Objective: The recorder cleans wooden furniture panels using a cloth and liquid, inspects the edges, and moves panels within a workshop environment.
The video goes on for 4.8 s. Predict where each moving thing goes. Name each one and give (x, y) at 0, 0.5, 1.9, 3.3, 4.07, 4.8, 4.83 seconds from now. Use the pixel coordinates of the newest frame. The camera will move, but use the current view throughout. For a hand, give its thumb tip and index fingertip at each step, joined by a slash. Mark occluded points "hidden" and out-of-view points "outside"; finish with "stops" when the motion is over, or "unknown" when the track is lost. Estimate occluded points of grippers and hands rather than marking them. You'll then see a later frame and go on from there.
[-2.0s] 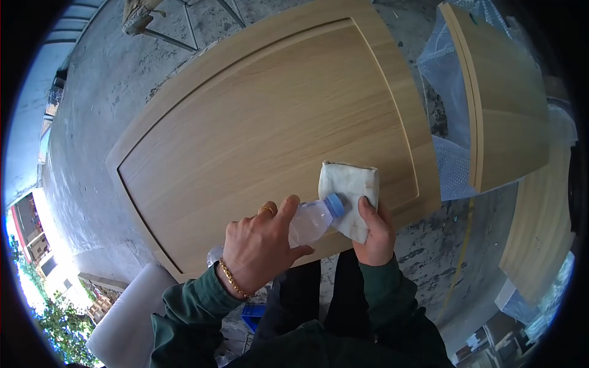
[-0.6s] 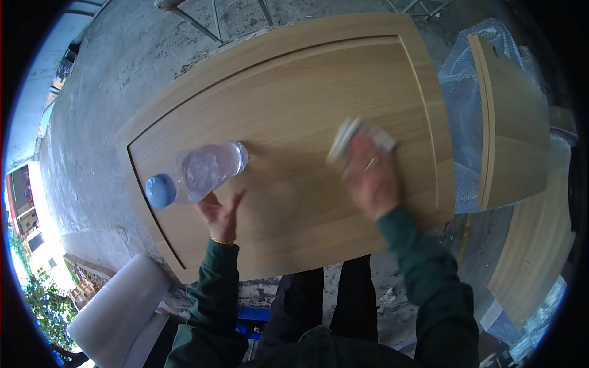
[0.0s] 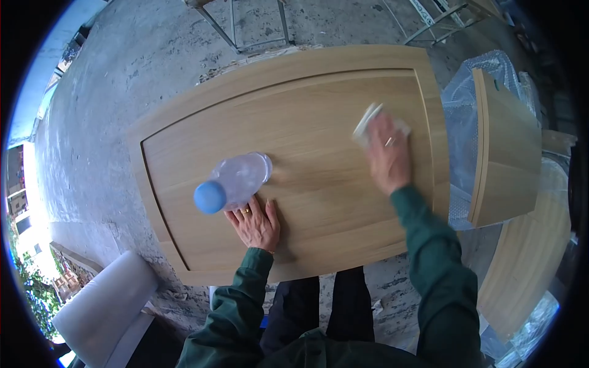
folded white cloth: (379, 127) (385, 131) (370, 122) (295, 78) (420, 52) (418, 77) (420, 86)
left hand: (270, 203)/(245, 188) (270, 207)/(250, 196) (273, 206)/(253, 195) (269, 215)/(248, 203) (267, 213)/(244, 201) (259, 212)/(237, 202) (258, 212)/(236, 202)
right hand: (368, 146)/(371, 121) (371, 153)/(379, 125) (355, 138)/(366, 115) (284, 98)/(283, 79) (414, 64)/(414, 50) (414, 93)/(412, 74) (416, 103)/(414, 84)

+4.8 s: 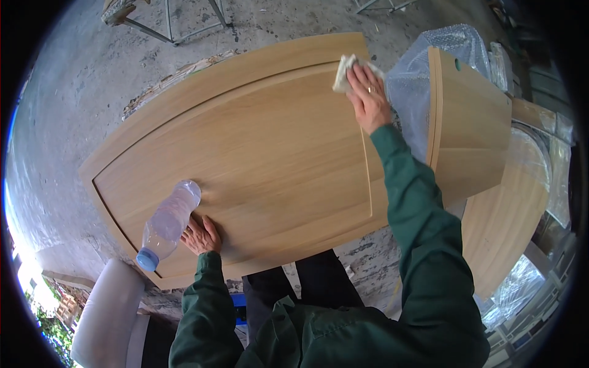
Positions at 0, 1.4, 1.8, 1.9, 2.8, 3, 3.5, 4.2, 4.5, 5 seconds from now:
clear plastic bottle with blue cap: (171, 222) (171, 222) (171, 222) (171, 222) (171, 222) (171, 222) (171, 222) (264, 182) (242, 189) (242, 189)
folded white cloth: (357, 75) (327, 233) (255, 255) (239, 260) (320, 157) (248, 234) (253, 205) (251, 203) (259, 216) (139, 197)
right hand: (352, 94)/(350, 73) (310, 243)/(319, 232) (245, 266)/(248, 254) (235, 271)/(236, 260) (301, 177)/(318, 157) (250, 248)/(239, 230) (249, 226)/(239, 204) (269, 239)/(267, 227) (258, 237)/(253, 217) (147, 214)/(135, 192)

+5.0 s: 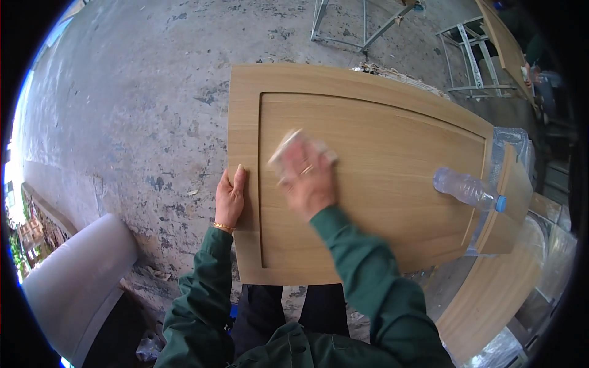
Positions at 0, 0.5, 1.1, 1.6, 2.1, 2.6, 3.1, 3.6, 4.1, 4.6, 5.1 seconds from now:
folded white cloth: (300, 154) (398, 133) (441, 129) (272, 76) (294, 76) (289, 64) (243, 92) (247, 78) (248, 83) (263, 278) (238, 171)
left hand: (240, 168)/(244, 168) (246, 170)/(247, 173) (248, 173)/(248, 179) (247, 173)/(247, 180) (252, 173)/(249, 183) (254, 172)/(252, 182) (226, 173)/(260, 174) (228, 172)/(261, 176) (217, 170)/(258, 172) (231, 159)/(266, 167) (217, 197)/(254, 198)
right hand: (292, 179)/(302, 146) (372, 132)/(400, 124) (435, 124)/(445, 126) (266, 90)/(275, 66) (281, 88)/(293, 67) (273, 75)/(285, 53) (234, 118)/(233, 93) (235, 101)/(241, 75) (235, 108)/(239, 79) (262, 290)/(250, 273) (229, 201)/(232, 184)

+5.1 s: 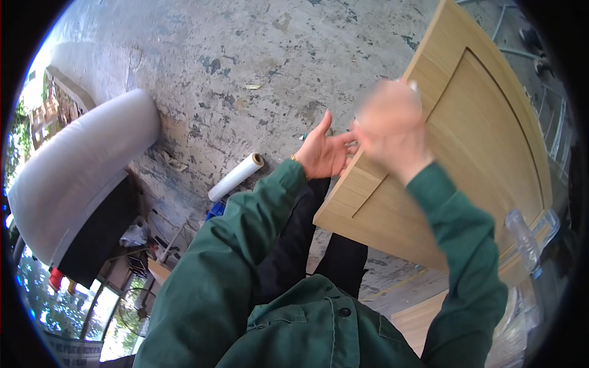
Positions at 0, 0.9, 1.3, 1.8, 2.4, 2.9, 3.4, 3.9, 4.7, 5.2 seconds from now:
folded white cloth: (391, 99) (397, 89) (431, 3) (454, 6) (532, 114) (477, 200) (536, 232) (553, 195) (533, 217) (477, 270)
left hand: (327, 109)/(373, 132) (373, 139)/(378, 127) (391, 147)/(375, 150) (381, 146)/(369, 145) (393, 150)/(389, 118) (502, 172)/(510, 144) (494, 171)/(508, 150) (492, 171)/(506, 148) (489, 163)/(503, 141) (491, 156)/(505, 138)
right hand: (359, 125)/(373, 107) (378, 118)/(387, 87) (421, 1)/(435, 6) (434, 13)/outside (522, 116)/(532, 111) (458, 207)/(473, 198) (529, 232)/(535, 234) (552, 192)/(553, 192) (533, 219)/(528, 217) (476, 272)/(475, 269)

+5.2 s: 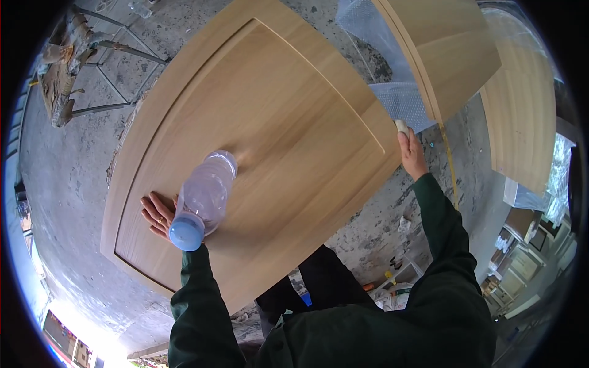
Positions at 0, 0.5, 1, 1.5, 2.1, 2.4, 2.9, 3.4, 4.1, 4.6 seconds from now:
folded white cloth: (401, 128) (387, 155) (386, 156) (301, 252) hidden hidden hidden (191, 288) (296, 175) (289, 178)
left hand: (175, 197)/(150, 193) (184, 207)/(170, 201) (183, 202)/(160, 198) (178, 195)/(149, 191) (183, 190)/(153, 183) (180, 189)/(154, 185) (181, 193)/(153, 189) (187, 187)/(157, 183) (188, 188)/(160, 182) (247, 290)/(241, 284)
right hand: (401, 135)/(401, 130) (370, 174)/(382, 154) (374, 175)/(382, 157) (303, 259)/(297, 249) (247, 298)/(241, 291) (245, 299)/(243, 291) (259, 280)/(257, 272) (196, 293)/(189, 285) (292, 191)/(288, 168) (286, 186)/(283, 168)

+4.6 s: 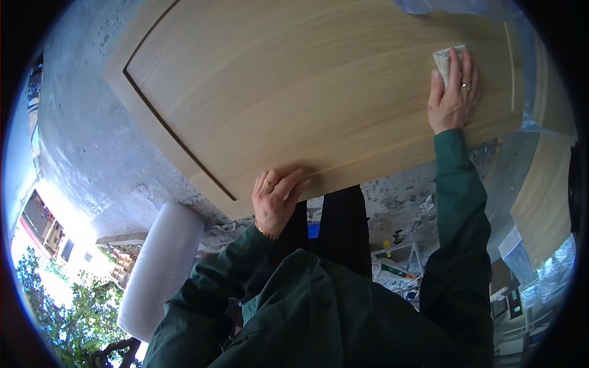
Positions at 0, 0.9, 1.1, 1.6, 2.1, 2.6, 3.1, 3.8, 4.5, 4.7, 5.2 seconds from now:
left hand: (302, 182)/(299, 170) (305, 176)/(296, 185) (304, 184)/(295, 178) (317, 200)/(313, 174) (303, 198)/(307, 175) (303, 198)/(309, 173) (299, 193)/(309, 183) (300, 192)/(315, 180) stops

